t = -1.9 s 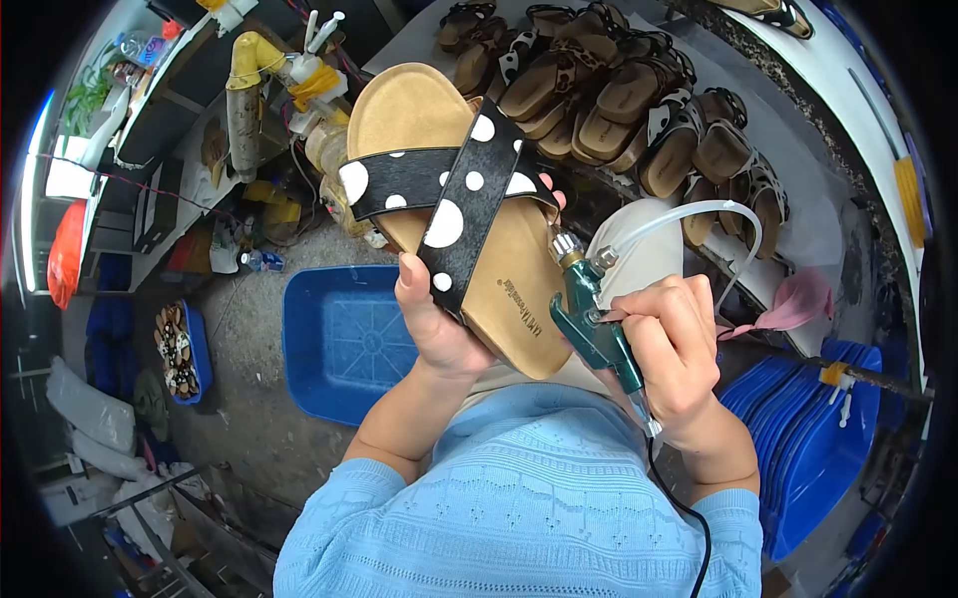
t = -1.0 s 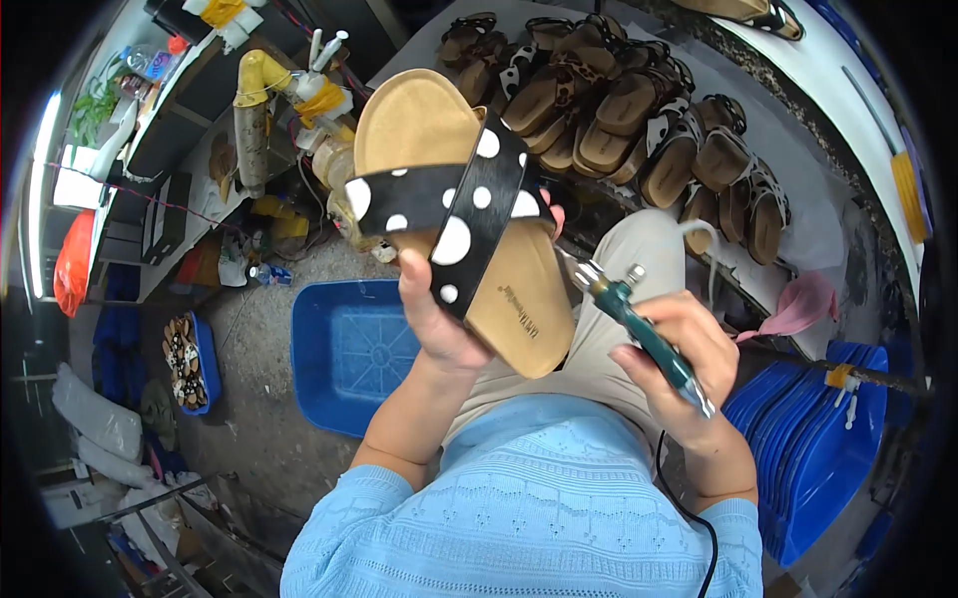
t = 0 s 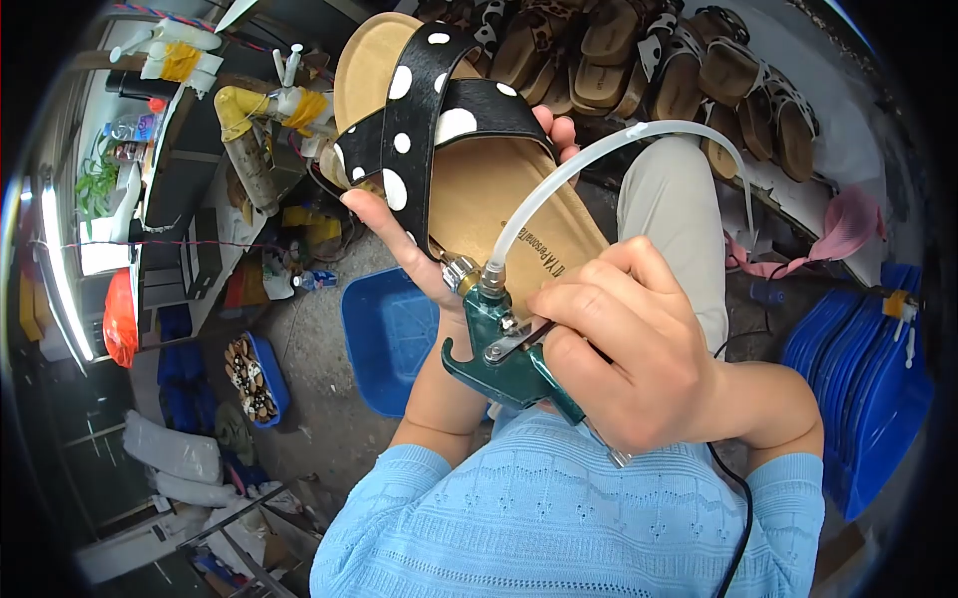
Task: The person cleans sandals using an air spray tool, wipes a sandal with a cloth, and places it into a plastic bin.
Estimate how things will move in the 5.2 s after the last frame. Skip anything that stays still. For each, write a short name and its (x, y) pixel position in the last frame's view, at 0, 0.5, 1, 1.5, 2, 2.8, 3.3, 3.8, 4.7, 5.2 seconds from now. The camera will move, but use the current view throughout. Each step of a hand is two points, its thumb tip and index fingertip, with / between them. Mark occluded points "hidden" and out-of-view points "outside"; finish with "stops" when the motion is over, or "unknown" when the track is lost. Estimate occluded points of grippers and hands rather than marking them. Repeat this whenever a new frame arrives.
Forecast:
black polka-dot sandal: (457, 161) (469, 172) (472, 158) (492, 189) (488, 223) (497, 225) (493, 225) (503, 219) (525, 175) (535, 178)
green air spray gun: (512, 356) (534, 369) (612, 343) (710, 246) (659, 202) (651, 209) (665, 214) (676, 205) (575, 300) (562, 295)
left hand: (343, 206)/(501, 98) (346, 204)/(509, 103) (358, 186)/(472, 103) (319, 177)/(439, 82) (312, 164)/(480, 61) (336, 158)/(497, 65) (333, 159)/(505, 73) (340, 181)/(518, 89) (394, 149)/(500, 115) (417, 144)/(524, 127)
right hand: (566, 382)/(573, 341) (589, 401)/(597, 356) (613, 381)/(644, 342) (668, 287)/(739, 285) (614, 229)/(678, 217) (624, 233)/(682, 218) (630, 232)/(683, 225) (648, 233)/(672, 213) (577, 336)/(617, 299) (571, 336)/(616, 303)

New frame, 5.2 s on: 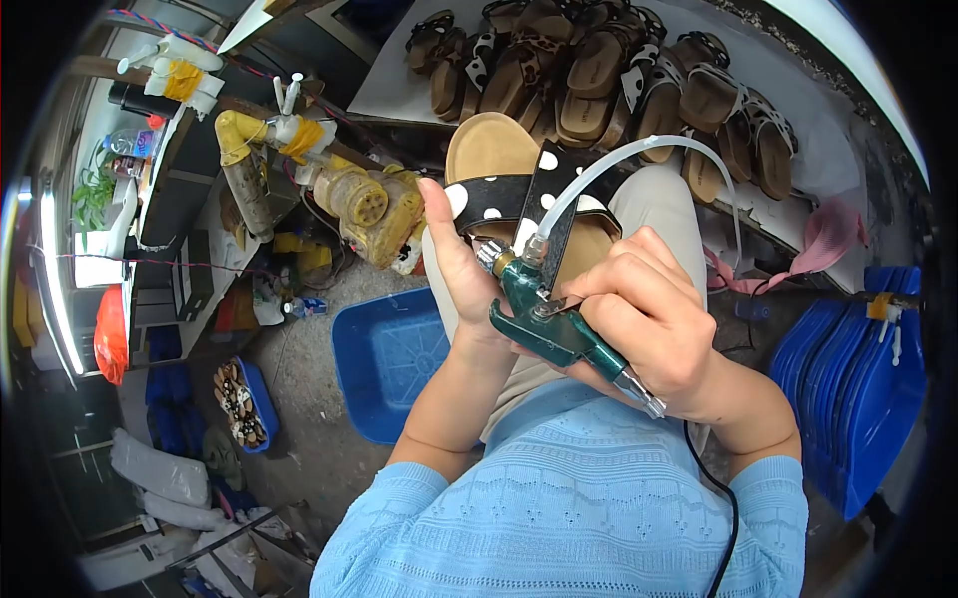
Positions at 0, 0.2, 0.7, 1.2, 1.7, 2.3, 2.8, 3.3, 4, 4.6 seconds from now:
black polka-dot sandal: (524, 212) (527, 213) (488, 200) outside (787, 1) outside stops
green air spray gun: (551, 321) (552, 325) (669, 313) (839, 294) (899, 393) (893, 426) (871, 411) (804, 327) (661, 283) (664, 300)
leopard-print sandal: (597, 58) (597, 58) (597, 58) (597, 58) (597, 58) (601, 57) (604, 91) (553, 143) (536, 177) (551, 179)
left hand: (417, 182)/(516, 167) (425, 183)/(546, 170) (357, 170)/(440, 124) unknown
right hand: (559, 358)/(600, 327) (565, 362)/(601, 331) (626, 346)/(675, 310) (808, 353)/(824, 315) (892, 422)/(873, 403) (883, 456)/(867, 437) (863, 425)/(862, 390) (782, 353)/(797, 345) (638, 290)/(681, 294) (662, 338)/(695, 316)

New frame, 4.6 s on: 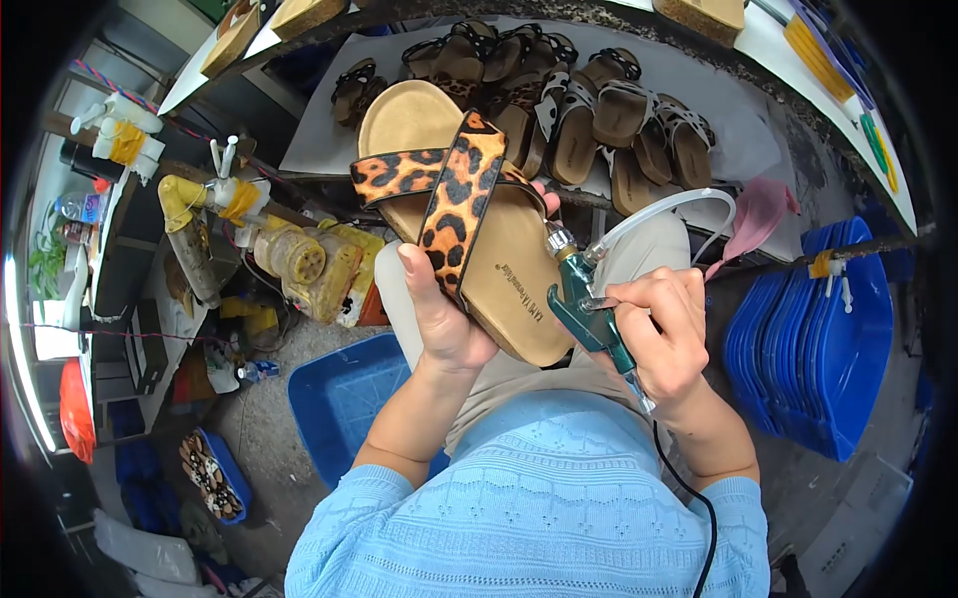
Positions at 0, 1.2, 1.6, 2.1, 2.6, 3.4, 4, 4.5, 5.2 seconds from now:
green air spray gun: (590, 309) (548, 390) (528, 381) (548, 394) (619, 375) (680, 275) (663, 270) (685, 268) (684, 239)
leopard-print sandal: (467, 221) (515, 204) (500, 209) (507, 210) (522, 174) (556, 255) (560, 255) (560, 250) (567, 251)
left hand: (374, 249)/(504, 171) (375, 216)/(548, 149) (373, 219)/(526, 139) (372, 212)/(536, 142) (364, 199)/(490, 103) (433, 153)/(585, 130) (444, 165)/(576, 138) (433, 158)/(579, 129) (441, 164)/(584, 142)
right hand: (595, 345)/(620, 318) (570, 406)/(597, 379) (569, 396)/(592, 385) (587, 417)/(615, 394) (626, 395)/(652, 372) (646, 293)/(691, 281) (643, 285)/(684, 279) (654, 279)/(685, 279) (667, 252)/(656, 251)

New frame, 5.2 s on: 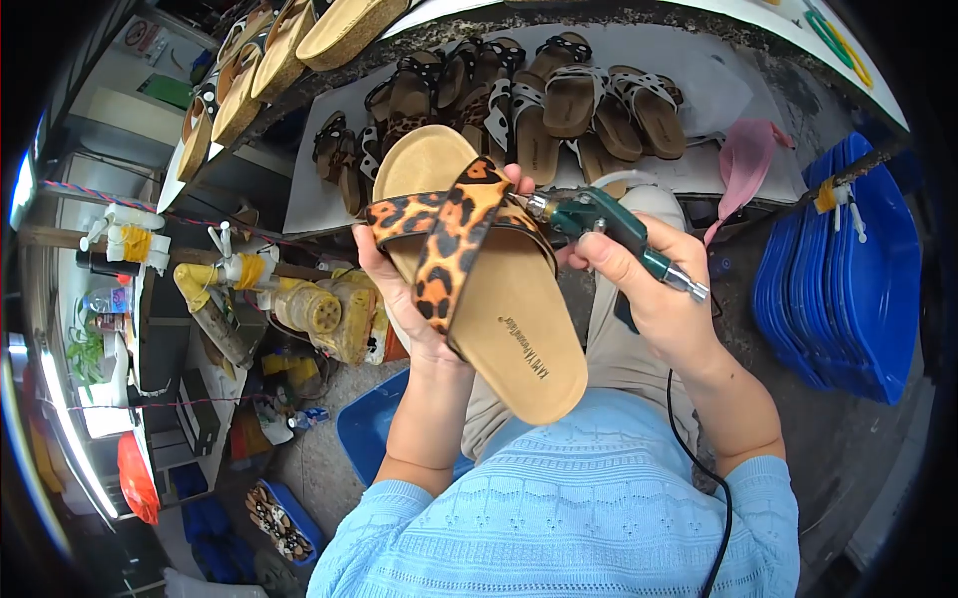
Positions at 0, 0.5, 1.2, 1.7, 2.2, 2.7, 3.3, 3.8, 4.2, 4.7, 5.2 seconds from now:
green air spray gun: (602, 224) (546, 366) (488, 327) (491, 347) (495, 355) (496, 359) (625, 356) (801, 294) (781, 295) (745, 271) (631, 310)
leopard-print sandal: (476, 272) (474, 240) (461, 226) (472, 232) (480, 234) (484, 236) (428, 253) outside hidden hidden hidden
left hand: (346, 230)/(480, 160) (374, 205)/(491, 171) (365, 235)/(481, 186) (372, 234)/(486, 192) (375, 233)/(490, 191) (377, 242)/(482, 193) (314, 237)/(409, 157) outside unknown
right hand: (580, 245)/(577, 245) (538, 401)/(576, 360) (493, 361)/(508, 323) (508, 379)/(527, 347) (517, 386)/(540, 358) (526, 380)/(552, 363) (585, 384)/(632, 361) (803, 322)/(780, 289) (771, 313)/(759, 293) (741, 286)/(728, 269) (606, 333)/(610, 320)

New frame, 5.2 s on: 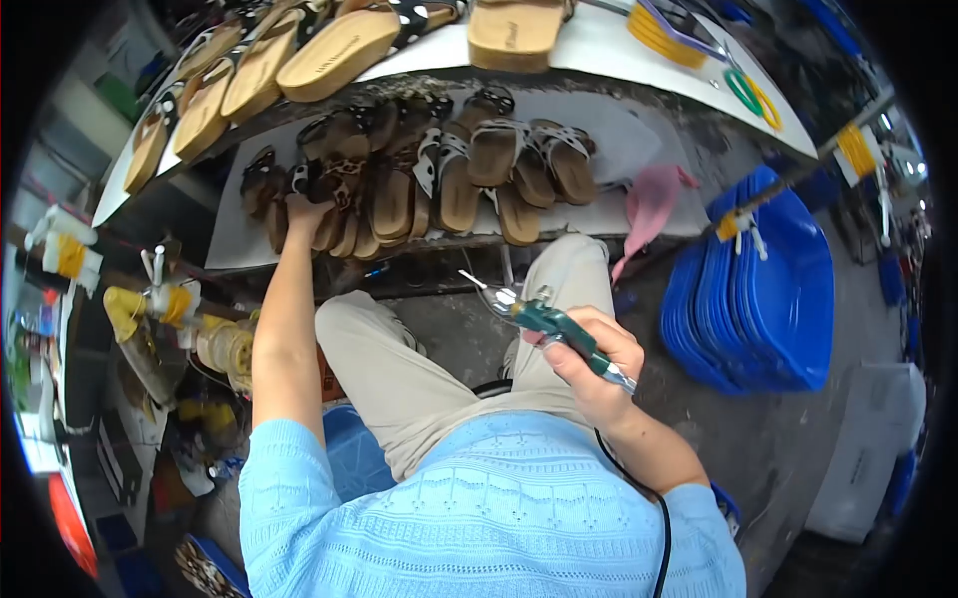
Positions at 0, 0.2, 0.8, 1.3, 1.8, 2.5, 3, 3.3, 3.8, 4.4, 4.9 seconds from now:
green air spray gun: (560, 329) (588, 317) (480, 363) (466, 350) (477, 348) (505, 322) (479, 338) (485, 342) (480, 355) (426, 405) (429, 398)
leopard-print sandal: (335, 202) (335, 214) (290, 300) (285, 350) (304, 343) (314, 326) (327, 319) (331, 310) (352, 288) (397, 298) (395, 302)
left hand: (330, 197)/(320, 186) (341, 202)/(319, 192) (305, 274)/(368, 232) (300, 313)/(385, 250) (301, 332)/(389, 254) (310, 331)/(381, 252) (306, 305)/(394, 242) (311, 302)/(395, 241) (308, 295)/(378, 237) (285, 303)/(414, 224) (291, 302)/(407, 228)
right hand: (540, 349)/(542, 339) (568, 337)/(571, 322) (461, 391)/(490, 374) (454, 359)/(478, 353) (469, 363)/(495, 354) (482, 355)/(511, 343) (468, 355)/(498, 340) (475, 356)/(507, 346) (468, 380)/(494, 352) (458, 418)/(465, 398) (452, 415)/(468, 396)

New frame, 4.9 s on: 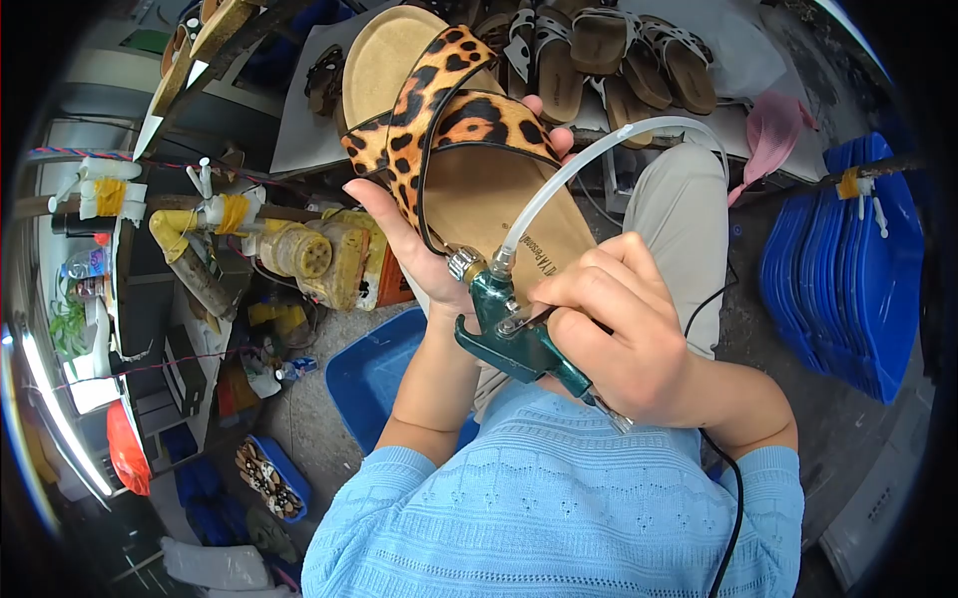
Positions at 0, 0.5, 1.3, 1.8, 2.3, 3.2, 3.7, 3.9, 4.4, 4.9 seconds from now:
green air spray gun: (516, 332) (532, 351) (642, 233) (605, 199) (617, 211) (718, 216) (549, 292) (541, 282) (531, 265) (532, 285)
leopard-print sandal: (461, 154) (466, 169) (474, 210) (489, 221) (485, 220) (472, 194) (498, 165) (500, 162) (513, 161) (517, 168)
left hand: (335, 195)/(498, 94) (341, 191)/(488, 96) (323, 172)/(458, 86) (330, 173)/(483, 75) (339, 168)/(489, 83) (353, 165)/(473, 90) (376, 152)/(524, 103) (382, 152)/(509, 111) (405, 160)/(528, 108) (420, 157)/(545, 118)
right hand: (544, 358)/(572, 336) (562, 379)/(595, 358) (617, 255)/(664, 239) (579, 217)/(623, 196) (591, 233)/(644, 221) (661, 254)/(701, 233) (549, 329)/(591, 294) (540, 313)/(579, 276) (546, 306)/(576, 273) (550, 321)/(586, 295)

